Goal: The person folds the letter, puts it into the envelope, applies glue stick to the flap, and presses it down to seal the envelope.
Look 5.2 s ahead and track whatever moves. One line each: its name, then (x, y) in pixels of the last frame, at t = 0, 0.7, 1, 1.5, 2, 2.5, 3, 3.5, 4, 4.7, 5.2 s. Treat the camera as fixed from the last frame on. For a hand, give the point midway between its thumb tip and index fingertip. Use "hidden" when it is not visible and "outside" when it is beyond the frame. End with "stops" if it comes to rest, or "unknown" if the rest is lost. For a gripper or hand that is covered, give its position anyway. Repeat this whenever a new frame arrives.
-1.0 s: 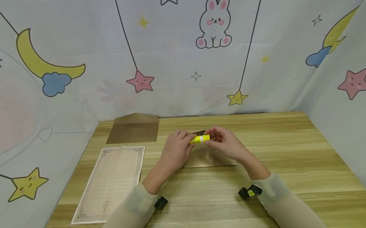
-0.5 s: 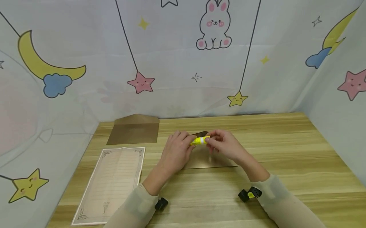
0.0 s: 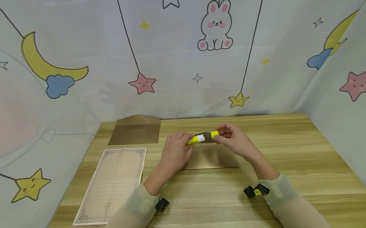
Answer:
yellow glue stick: (196, 140) (192, 136) (189, 138) (188, 137) (190, 134) (195, 133) stops
yellow glue stick cap: (215, 134) (253, 131) (258, 134) stops
left hand: (191, 141) (190, 138) (187, 138) (186, 136) (187, 133) (192, 132) stops
right hand: (210, 134) (246, 130) (252, 133) (250, 129) (216, 131) (199, 139) stops

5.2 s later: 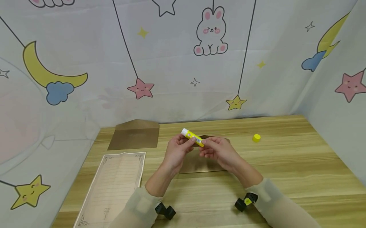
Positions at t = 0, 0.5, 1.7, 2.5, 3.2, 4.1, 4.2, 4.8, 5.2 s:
yellow glue stick: (193, 137) (193, 136) (193, 137) (195, 137) (214, 128) (225, 137) (223, 139) (213, 148) (210, 148)
left hand: (191, 136) (190, 135) (191, 136) (193, 137) (188, 137) (193, 157) stops
right hand: (198, 142) (197, 143) (197, 142) (198, 139) (216, 127) (222, 134) (221, 135) (207, 144) (203, 144)

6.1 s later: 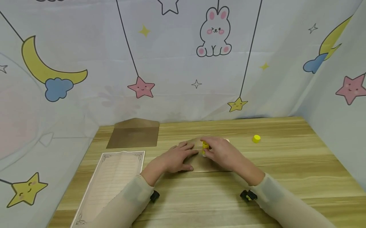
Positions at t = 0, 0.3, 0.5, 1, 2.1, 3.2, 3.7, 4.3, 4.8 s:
yellow glue stick: (205, 149) (214, 148) (217, 148) (209, 148) (211, 148) (222, 140) (220, 131) (204, 127) (201, 129)
right hand: (198, 145) (207, 143) (210, 143) (202, 144) (205, 144) (218, 138) (222, 128) (208, 129) (205, 132)

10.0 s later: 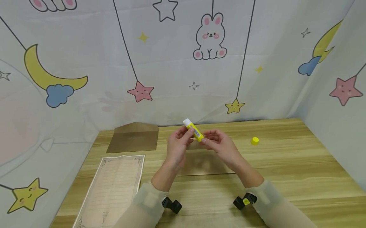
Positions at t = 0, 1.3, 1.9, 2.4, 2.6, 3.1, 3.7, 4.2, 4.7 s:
yellow glue stick: (193, 130) (188, 138) (191, 140) (193, 140) (193, 140) (196, 140) stops
yellow glue stick cap: (255, 141) (255, 140) (253, 136) (229, 132) (219, 132) (208, 136) (206, 138) stops
left hand: (190, 127) (188, 138) (188, 141) (191, 140) (191, 140) (193, 142) stops
right hand: (200, 136) (246, 138) (245, 136) (224, 131) (215, 133) (204, 137) (203, 139) stops

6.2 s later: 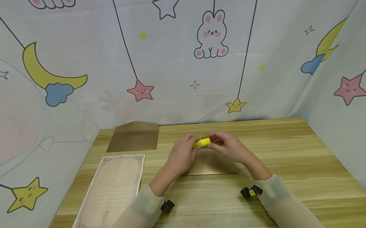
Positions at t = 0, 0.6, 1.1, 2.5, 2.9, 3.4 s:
yellow glue stick: (198, 143) (198, 144) (194, 141) (202, 143) (210, 141) (230, 136)
yellow glue stick cap: (206, 141) (205, 141) (197, 131) (192, 137) (201, 136) (221, 131)
left hand: (197, 144) (198, 144) (193, 137) (194, 140) (191, 136) (186, 137)
right hand: (203, 142) (203, 140) (203, 138) (197, 144) (205, 141) (224, 136)

